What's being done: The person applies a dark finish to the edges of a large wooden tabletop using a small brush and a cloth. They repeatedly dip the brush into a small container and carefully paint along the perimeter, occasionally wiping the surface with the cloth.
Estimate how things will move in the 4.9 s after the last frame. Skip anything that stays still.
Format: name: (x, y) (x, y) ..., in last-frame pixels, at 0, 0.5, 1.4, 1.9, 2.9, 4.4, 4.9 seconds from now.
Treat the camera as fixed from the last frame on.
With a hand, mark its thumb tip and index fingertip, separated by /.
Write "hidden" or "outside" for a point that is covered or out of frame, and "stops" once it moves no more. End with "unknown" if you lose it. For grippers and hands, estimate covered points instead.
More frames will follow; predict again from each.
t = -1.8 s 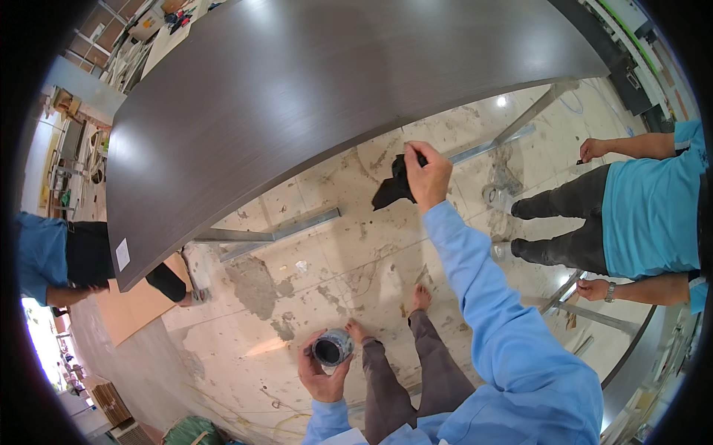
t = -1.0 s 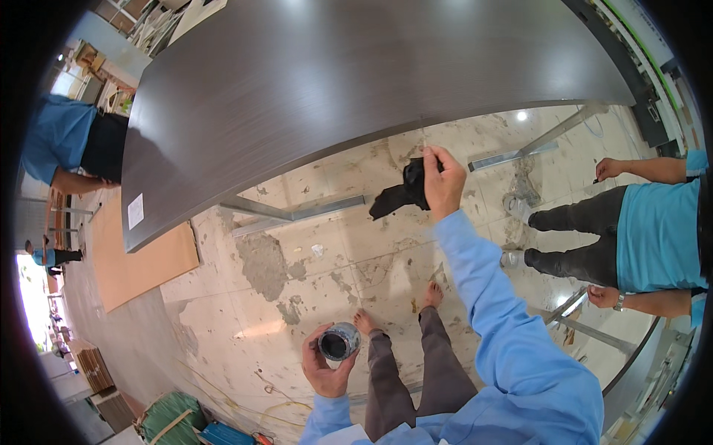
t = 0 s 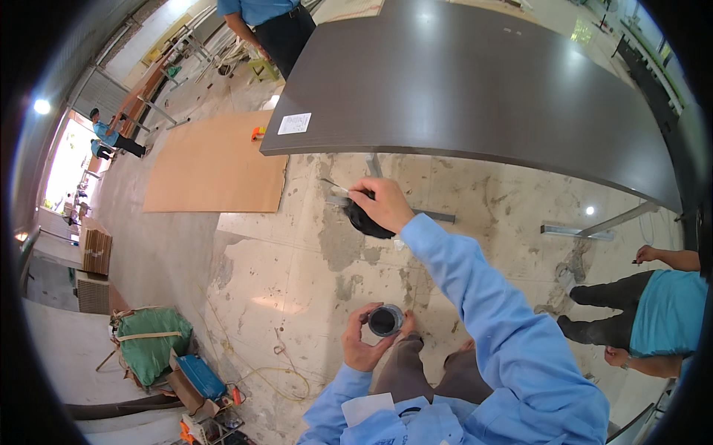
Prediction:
small jar of dark finish: (384, 320) (404, 383) (372, 410) (333, 365) (290, 274) (427, 242) (417, 239)
black cloth: (367, 218) (498, 368) (504, 298) (506, 221) (315, 164) (450, 263) (445, 269)
thin swab brush: (335, 186) (502, 344) (507, 252) hidden hidden (435, 239) (423, 239)
left hand: (394, 330)/(375, 306) (418, 391)/(397, 371) (388, 417)/(364, 402) (351, 376)/(323, 353) (301, 287)/(284, 260) (427, 260)/(423, 224) (417, 255)/(409, 217)
right hand: (352, 194)/(355, 194) (500, 350)/(501, 349) (510, 267)/(509, 266) (526, 184)/(525, 185) (266, 169)/(265, 163) (455, 249)/(452, 241) (446, 245)/(442, 241)

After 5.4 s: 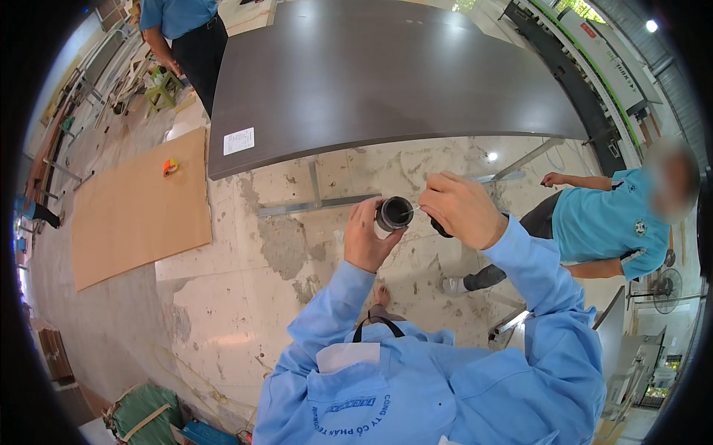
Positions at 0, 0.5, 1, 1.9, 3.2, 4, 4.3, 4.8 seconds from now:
small jar of dark finish: (394, 214) (386, 211) (388, 205) (386, 199) (353, 260) stops
black cloth: (440, 227) (441, 222) (441, 228) hidden (432, 166) (404, 172) (430, 161) (433, 144)
thin swab brush: (409, 211) (412, 208) (412, 203) (425, 197) (442, 141) (396, 149) (407, 142) (425, 131)
left hand: (400, 228)/(385, 203) (397, 227)/(379, 201) (397, 219)/(379, 194) (396, 215)/(378, 190) (363, 273)/(348, 247) (364, 275)/(349, 251) (359, 276)/(343, 253) (360, 273)/(343, 250)
right hand: (431, 210)/(433, 207) (434, 206)/(437, 204) (437, 203)/(437, 201) (444, 201)/(440, 193) (441, 153)/(441, 151) (403, 155)/(403, 155) (444, 146)/(445, 146) (434, 131)/(435, 130)

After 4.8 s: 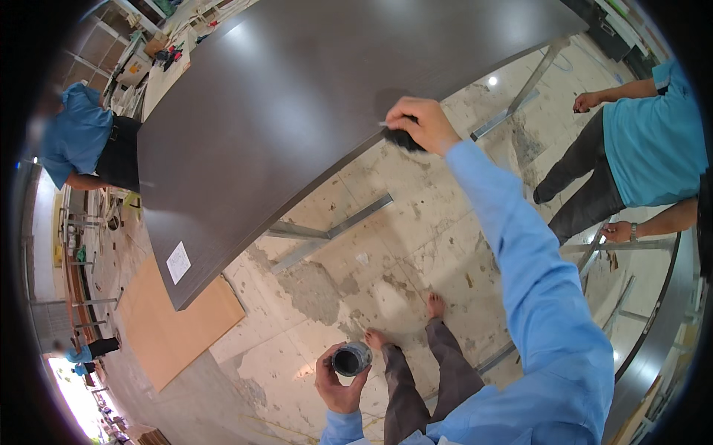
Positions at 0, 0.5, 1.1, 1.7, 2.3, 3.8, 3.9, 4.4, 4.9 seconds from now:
small jar of dark finish: (351, 359) (348, 356) (340, 359) (338, 367) (336, 368) outside outside outside outside
black cloth: (402, 137) (392, 220) (397, 157) (387, 179) (376, 194) outside outside outside outside
thin swab brush: (382, 123) (395, 123) (409, 123) (391, 144) (364, 155) hidden hidden hidden hidden
left hand: (370, 366)/(338, 347) (368, 363)/(334, 343) (361, 368)/(328, 347) (358, 374)/(325, 355) (356, 375)/(324, 358) outside outside outside outside
right hand: (394, 116)/(394, 113) (384, 187)/(385, 188) (408, 134)/(410, 132) (396, 151)/(398, 149) (375, 165)/(375, 163) outside outside outside outside

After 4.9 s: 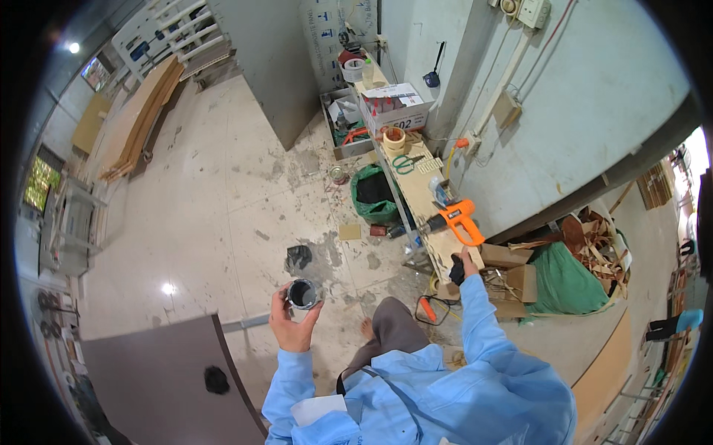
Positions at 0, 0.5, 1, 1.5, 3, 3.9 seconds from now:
small jar of dark finish: (303, 294) (285, 155) (294, 101) (293, 98) (473, 244) outside
black cloth: (457, 270) (443, 153) (404, 86) (405, 100) (320, 321) (359, 417)
thin swab brush: hidden hidden hidden hidden (337, 305) (368, 419)
left hand: (318, 302)/(291, 283) (296, 162)/(276, 151) (301, 106)/(289, 96) (298, 102)/(289, 94) (458, 251)/(483, 243) outside
right hand: (462, 247)/(453, 256) (434, 137)/(431, 139) (405, 87)/(405, 86) (406, 100)/(407, 100) (325, 307)/(326, 309) (369, 417)/(364, 417)

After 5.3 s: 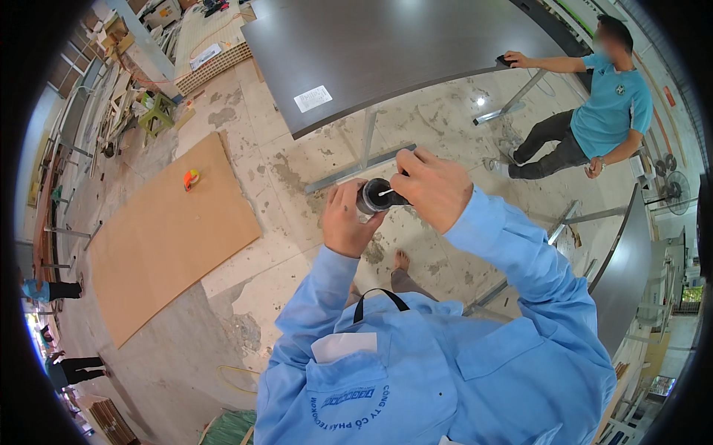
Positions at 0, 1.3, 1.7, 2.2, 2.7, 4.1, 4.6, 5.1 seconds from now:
small jar of dark finish: (374, 196) (381, 172) (386, 171) (375, 167) (388, 153) (377, 173) (383, 172) (389, 161)
black cloth: (400, 198) (425, 170) (448, 167) (453, 165) (454, 159) (419, 171) (432, 171) (469, 170)
thin swab brush: (385, 192) (406, 169) (421, 156) (428, 146) (427, 141) (395, 168) (414, 164) (445, 114)
left hand: (380, 211)/(366, 185) (392, 188)/(373, 162) (394, 184)/(374, 160) (385, 180)/(363, 158) (398, 169)/(378, 144) (387, 188)/(364, 164) (392, 187)/(372, 162) (400, 173)/(381, 151)
right hand: (412, 194)/(404, 187) (436, 171)/(431, 165) (446, 164)/(440, 155) (445, 157)/(447, 147) (450, 156)/(446, 146) (426, 168)/(418, 163) (435, 168)/(429, 166) (459, 164)/(459, 160)

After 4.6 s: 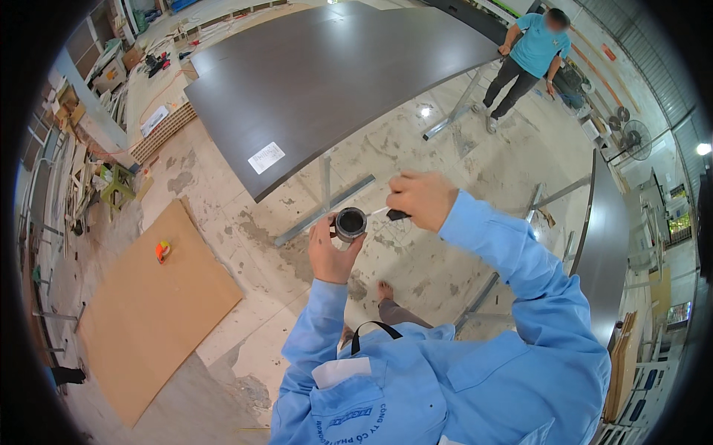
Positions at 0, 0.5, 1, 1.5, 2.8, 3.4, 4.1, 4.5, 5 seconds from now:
small jar of dark finish: (350, 224) (352, 208) (367, 213) (371, 213) (368, 219) (364, 226) (359, 233) (352, 238) (343, 247)
black cloth: (397, 214) (431, 196) (404, 132) (399, 125) (391, 135) (399, 130) (378, 144) (368, 154) (368, 152)
thin swab brush: (378, 211) (396, 146) (404, 118) (397, 108) (383, 121) (392, 114) (368, 135) (356, 139) (361, 132)
left hand: (362, 235)/(337, 216) (365, 218)/(343, 201) (380, 223)/(357, 203) (383, 221)/(362, 203) (381, 227)/(359, 210) (378, 234)/(356, 218) (374, 241)/(350, 225) (366, 245)/(342, 230) (359, 253)/(333, 239)
right hand: (399, 210)/(393, 210) (420, 192)/(419, 189) (404, 124)/(406, 122) (398, 115)/(399, 115) (387, 125)/(387, 123) (398, 119)/(399, 117) (378, 136)/(376, 131) (365, 149)/(362, 142) (363, 147)/(363, 138)

